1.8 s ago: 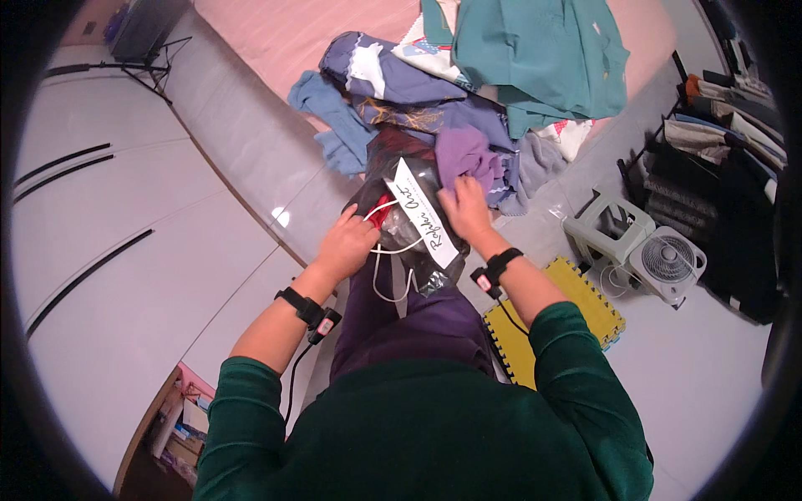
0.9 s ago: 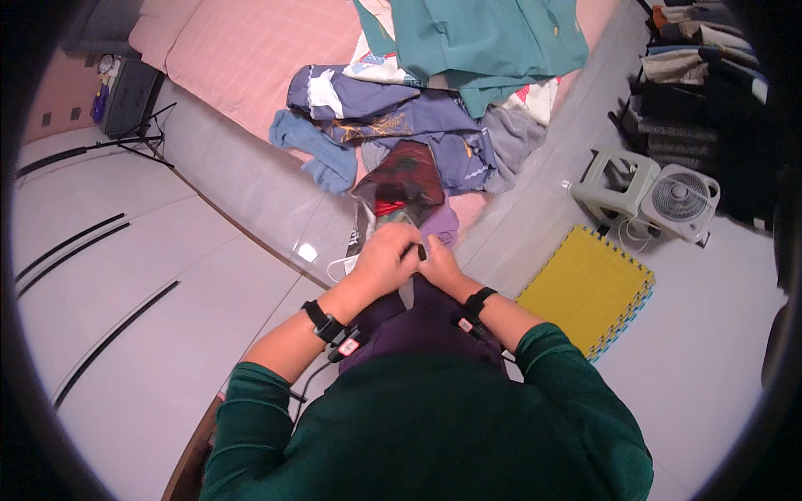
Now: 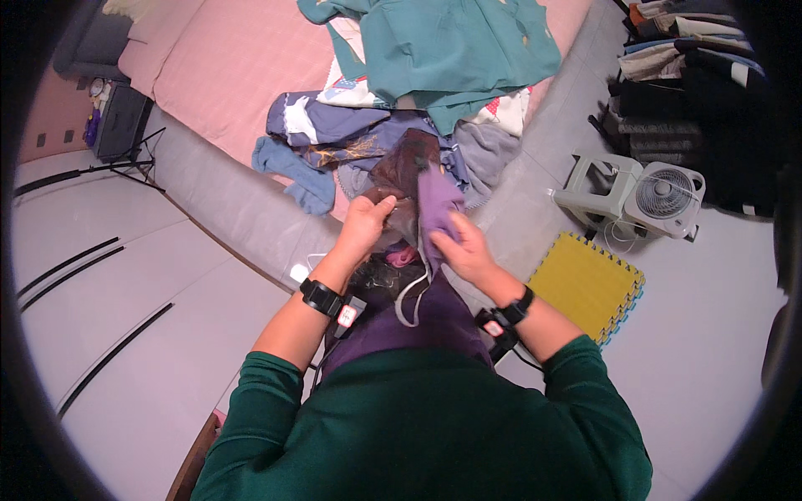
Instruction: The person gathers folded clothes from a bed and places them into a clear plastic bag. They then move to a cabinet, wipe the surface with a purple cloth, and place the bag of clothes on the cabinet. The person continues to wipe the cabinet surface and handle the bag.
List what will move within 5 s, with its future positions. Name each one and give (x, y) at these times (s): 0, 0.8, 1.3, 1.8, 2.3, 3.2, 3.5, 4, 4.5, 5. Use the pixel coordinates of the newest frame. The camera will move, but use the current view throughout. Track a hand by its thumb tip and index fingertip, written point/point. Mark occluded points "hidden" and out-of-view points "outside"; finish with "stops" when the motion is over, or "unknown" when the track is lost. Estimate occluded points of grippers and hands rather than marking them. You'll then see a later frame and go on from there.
purple cloth: (437, 207) (460, 164) (426, 206) (404, 194) (372, 209) (386, 183) (473, 225) (469, 201) (464, 250) (416, 184)
dark translucent bag with white handles: (395, 213) (361, 208) (366, 245) (373, 261) (364, 272) (380, 250) (388, 235) (390, 232) (387, 224) (306, 157)
bundle of red, green, pink and blue clothes: (401, 238) (360, 221) (363, 248) (373, 255) (375, 253) (380, 250) (382, 240) (395, 243) (382, 229) (302, 170)
left hand: (395, 197)/(404, 194) (416, 278)/(409, 274) (404, 300)/(397, 305) (399, 238)/(401, 245) (416, 265)/(411, 265) (372, 187)/(385, 189) (368, 171)/(382, 177) (343, 241)/(334, 239) (344, 268)/(344, 279) (250, 209)/(261, 216)
right hand: (429, 239)/(433, 220) (451, 191)/(451, 193) (418, 254)/(412, 241) (383, 226)/(379, 208) (366, 254)/(361, 250) (409, 239)/(414, 236) (438, 263)/(448, 257) (455, 210)/(453, 207) (449, 221)/(456, 219) (394, 107)/(392, 121)

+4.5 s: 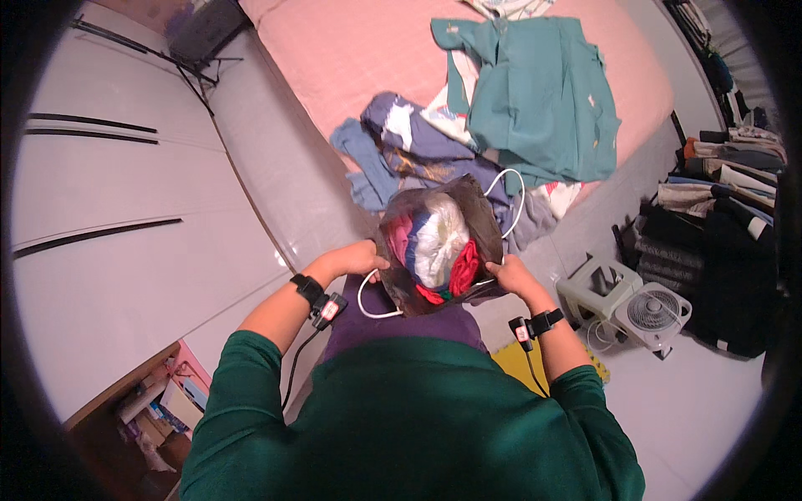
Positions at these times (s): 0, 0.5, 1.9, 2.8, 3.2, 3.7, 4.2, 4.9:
purple cloth: (489, 292) (483, 223) (439, 229) (416, 138) (374, 146) (431, 183) (443, 196) (378, 181)
dark translucent bag with white handles: (439, 244) (409, 159) (395, 107) (371, 134) (354, 152) (355, 142) (406, 92) (390, 90)
bundle of red, green, pink and blue clothes: (432, 247) (417, 181) (405, 155) (387, 168) (391, 225) (391, 185) (414, 147) (413, 136)
left hand: (387, 265)/(381, 275) (342, 175)/(347, 186) (366, 134)/(360, 148) (346, 173)/(341, 185) (347, 193)/(337, 197) (326, 163)/(327, 178) (401, 43)/(408, 57) (387, 107)/(398, 114)
right hand: (488, 264)/(491, 264) (494, 156)/(484, 165) (453, 225)/(447, 229) (392, 167)/(397, 168) (368, 104)/(364, 106) (445, 201)/(446, 192) (452, 189)/(465, 184) (404, 154)/(406, 158)

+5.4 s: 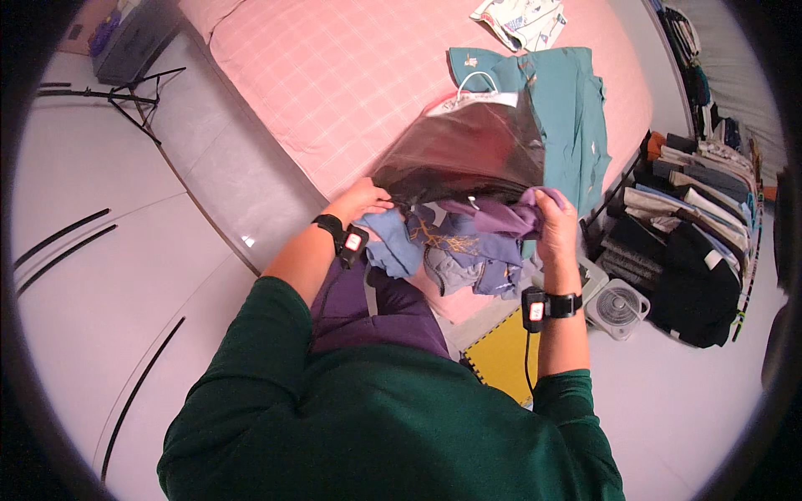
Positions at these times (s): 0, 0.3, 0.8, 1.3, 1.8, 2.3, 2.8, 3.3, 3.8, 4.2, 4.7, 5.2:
purple cloth: (508, 215) (606, 221) (630, 293) (626, 334) (485, 343) (460, 345) (464, 392) (476, 418) (470, 437) (506, 412) (538, 407) (515, 409)
dark translucent bag with white handles: (466, 153) (532, 166) (562, 243) (598, 247) (484, 253) (482, 278) (530, 331) (501, 401) (495, 427) (513, 418) (556, 386) (540, 217)
bundle of red, green, pink and blue clothes: (461, 140) (479, 111) (485, 125) stops
left hand: (390, 195)/(388, 188) (455, 207)/(458, 203) (496, 285)/(503, 275) (495, 214)/(505, 249) (419, 256)/(426, 247) (432, 268)/(427, 263) (507, 333)/(506, 322) (499, 396)/(499, 389) (480, 429)/(483, 430) (517, 409)/(521, 400) (560, 382)/(554, 375) (514, 230)/(505, 216)
right hand: (539, 191)/(532, 190) (658, 209)/(648, 201) (674, 284)/(668, 276) (669, 334)/(663, 324) (509, 337)/(506, 339) (488, 347)/(487, 345) (478, 398)/(476, 394) (488, 422)/(488, 414) (480, 449)/(487, 441) (487, 452)/(490, 438) (547, 406)/(549, 396) (535, 417)/(530, 405)

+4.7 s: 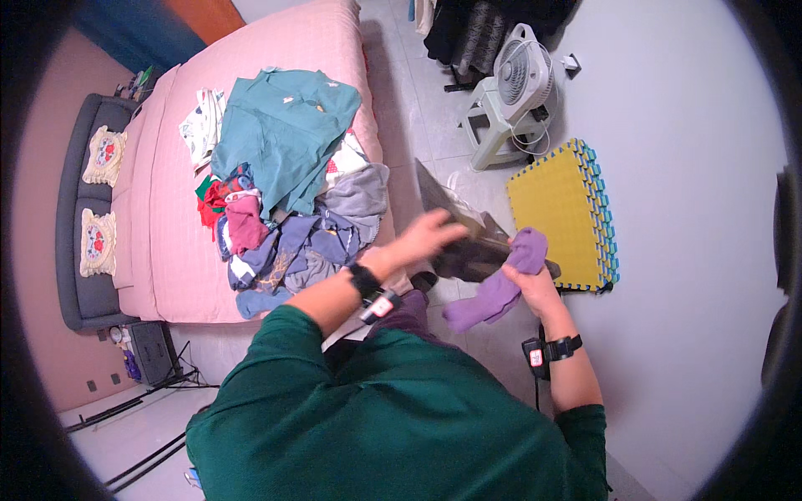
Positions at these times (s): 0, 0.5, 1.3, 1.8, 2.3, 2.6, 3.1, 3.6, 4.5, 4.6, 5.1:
purple cloth: (508, 278) (532, 300) (554, 354) (579, 416) (558, 458) (538, 483) outside outside (631, 497) (636, 496) (648, 478)
dark translucent bag with white handles: (474, 238) (270, 194) (317, 220) stops
left hand: (461, 230)/(455, 233) (240, 236)/(239, 236) (300, 250)/(299, 260) (590, 373)/(589, 364) (567, 473)/(562, 469) (579, 480)/(574, 474) outside outside (635, 495)/(634, 494) (634, 495)/(636, 491) (629, 499)/(630, 495)
right hand: (509, 266)/(511, 249) (576, 274)/(556, 269) (580, 355)/(573, 350) (600, 426)/(598, 409) (559, 468)/(570, 466) (541, 488)/(544, 489) outside outside (647, 493)/(653, 486) (655, 489)/(661, 482) (669, 473)/(673, 467)

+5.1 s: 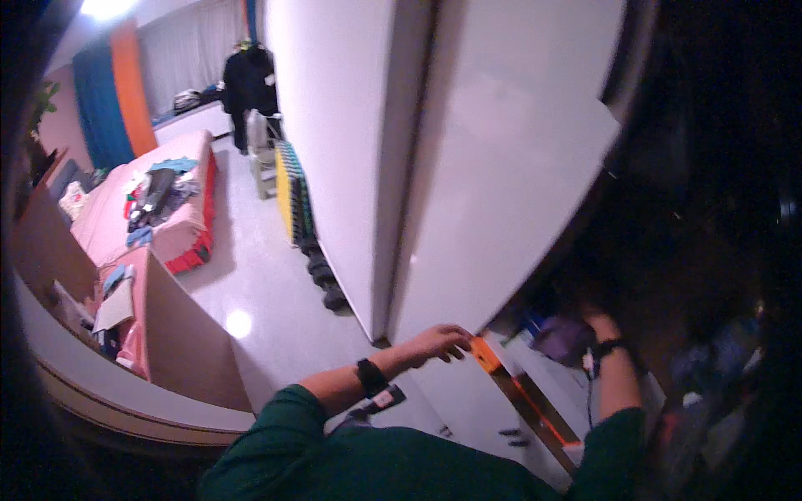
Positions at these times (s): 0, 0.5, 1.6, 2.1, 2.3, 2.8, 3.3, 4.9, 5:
purple cloth: (561, 338) hidden (556, 377) (573, 392) (573, 392) (573, 392) (573, 392) (596, 397) (599, 403)
blue and white box: (536, 323) (536, 323) (536, 323) (536, 323) (536, 323) (536, 323) (536, 323) (493, 382) (485, 388)
left hand: (466, 339)/(471, 339) (352, 311)/(362, 312) (446, 396)/(454, 395) (478, 428)/(481, 431) (485, 448)/(485, 451) outside (476, 455)/(478, 457) (442, 385)/(451, 388) (431, 391)/(442, 393)
right hand: (582, 289)/(586, 283) (583, 262)/(587, 260) (573, 364)/(594, 348) outside unknown

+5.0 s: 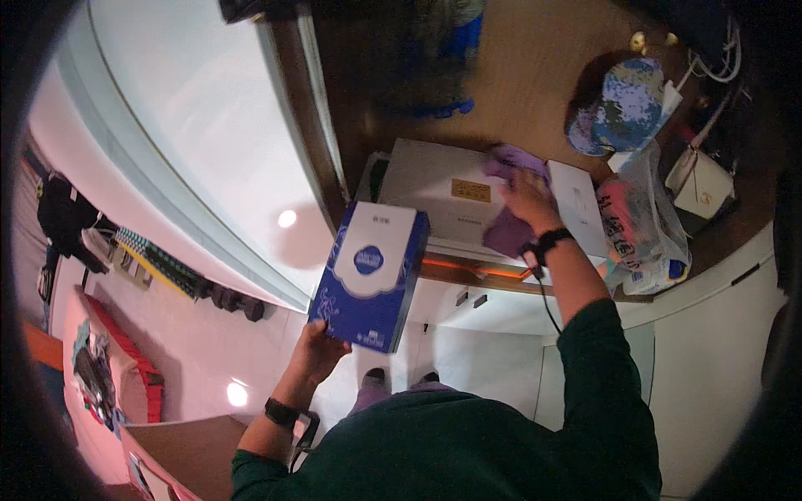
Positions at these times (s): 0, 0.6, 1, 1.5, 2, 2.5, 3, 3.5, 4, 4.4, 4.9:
purple cloth: (514, 200) (523, 242) (516, 257) (535, 211) (539, 214) (577, 210) (518, 267) (463, 284) (555, 299) (588, 337) (596, 346)
blue and white box: (368, 274) (457, 231) (459, 179) (437, 174) stops
clear plastic bag with black lettering: (635, 223) (635, 223) (635, 223) (635, 223) (635, 223) (635, 223) (635, 223) (635, 223) (635, 223) (636, 228) (623, 241)
left hand: (320, 319)/(339, 310) (402, 263)/(415, 258) (436, 207)/(438, 205) (397, 249)/(395, 234) (445, 288)/(449, 279) (455, 316)/(459, 309) (489, 336)/(490, 332) (410, 338)/(417, 336) (562, 316)/(556, 302) (674, 218)/(654, 216) (647, 223)/(645, 219)
right hand: (501, 187)/(515, 169) (519, 258)/(514, 236) (530, 262)/(522, 244) (539, 207)/(538, 193) (547, 213)/(537, 194) (586, 224)/(590, 208) (509, 308)/(505, 294) (488, 300)/(483, 284) (568, 309)/(568, 297) (602, 349)/(600, 337) (606, 358)/(607, 346)

